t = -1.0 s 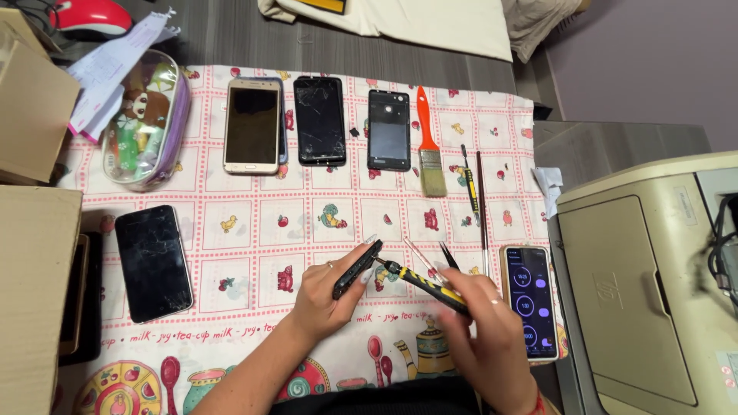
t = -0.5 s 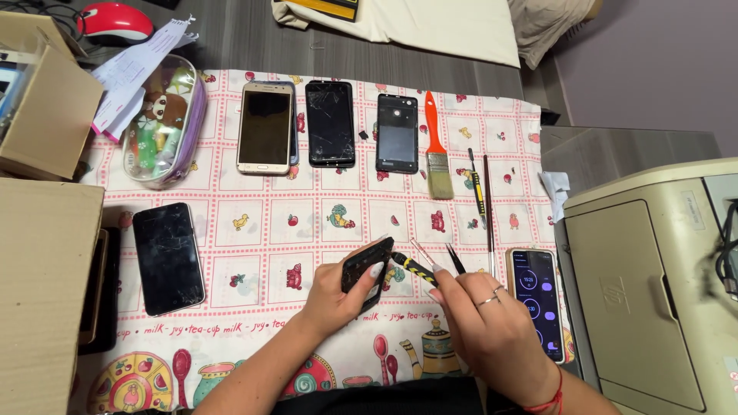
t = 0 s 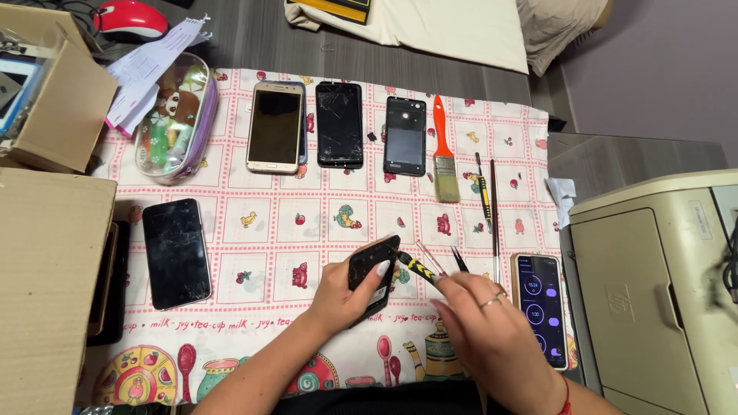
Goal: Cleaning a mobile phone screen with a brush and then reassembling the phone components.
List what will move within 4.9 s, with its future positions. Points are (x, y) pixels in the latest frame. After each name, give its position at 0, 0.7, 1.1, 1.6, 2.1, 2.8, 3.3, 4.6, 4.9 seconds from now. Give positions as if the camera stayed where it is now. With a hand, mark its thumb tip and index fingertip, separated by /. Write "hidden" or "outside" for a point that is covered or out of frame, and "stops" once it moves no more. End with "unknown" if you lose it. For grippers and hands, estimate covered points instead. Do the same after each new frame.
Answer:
black phone with back cover removed: (374, 273) (378, 283) (379, 283) (383, 289) (382, 291) (375, 277) (373, 273) (376, 278) (377, 279)
black and yellow screwdriver: (423, 271) (427, 267) (433, 265) (431, 268) (428, 270) (420, 263) (423, 270) (425, 305) (424, 311)
left hand: (381, 269)/(387, 241) (386, 271)/(394, 240) (388, 272)/(396, 240) (393, 275)/(403, 247) (391, 276)/(404, 249) (386, 270)/(391, 239) (381, 276)/(382, 242) (381, 289)/(382, 256) (380, 289)/(382, 258)
right hand: (445, 299)/(442, 283) (450, 291)/(444, 274) (453, 281)/(452, 266) (465, 290)/(448, 272) (462, 295)/(444, 272) (455, 282)/(437, 261) (443, 289)/(442, 272) (437, 318)/(428, 300) (438, 325)/(428, 307)

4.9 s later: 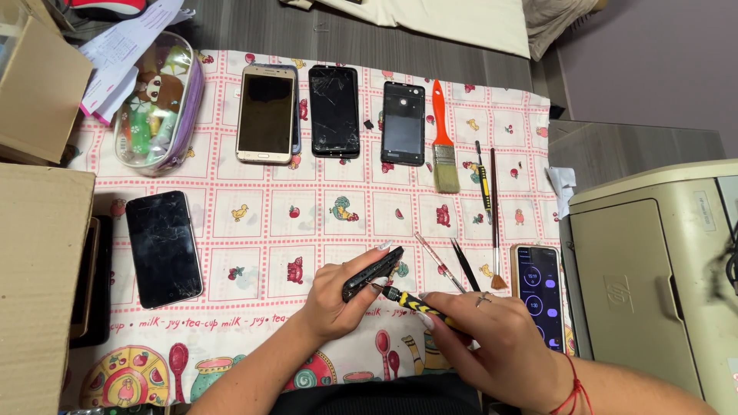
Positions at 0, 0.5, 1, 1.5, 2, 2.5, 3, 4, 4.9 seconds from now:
black phone with back cover removed: (372, 273) (377, 271) (378, 273) (374, 280) (375, 283) (364, 263) (363, 258) (370, 273) (370, 273)
black and yellow screwdriver: (422, 307) (418, 306) (415, 313) (400, 322) (425, 326) (486, 311) (515, 225) (510, 239) (510, 239)
left hand: (376, 284)/(378, 252) (378, 282)/(370, 247) (374, 279)/(388, 256) (362, 285)/(384, 266) (367, 287)/(384, 271) (367, 242)/(363, 216) (370, 235)/(341, 212) (361, 274)/(347, 244) (308, 238)/(320, 175)
right hand: (437, 321)/(426, 303) (428, 322)/(432, 308) (434, 313)/(424, 334) (416, 318)/(410, 338) (407, 319)/(404, 347) (435, 305)/(414, 317) (488, 275)/(471, 257) (426, 302)/(419, 279) (471, 217)/(451, 171)

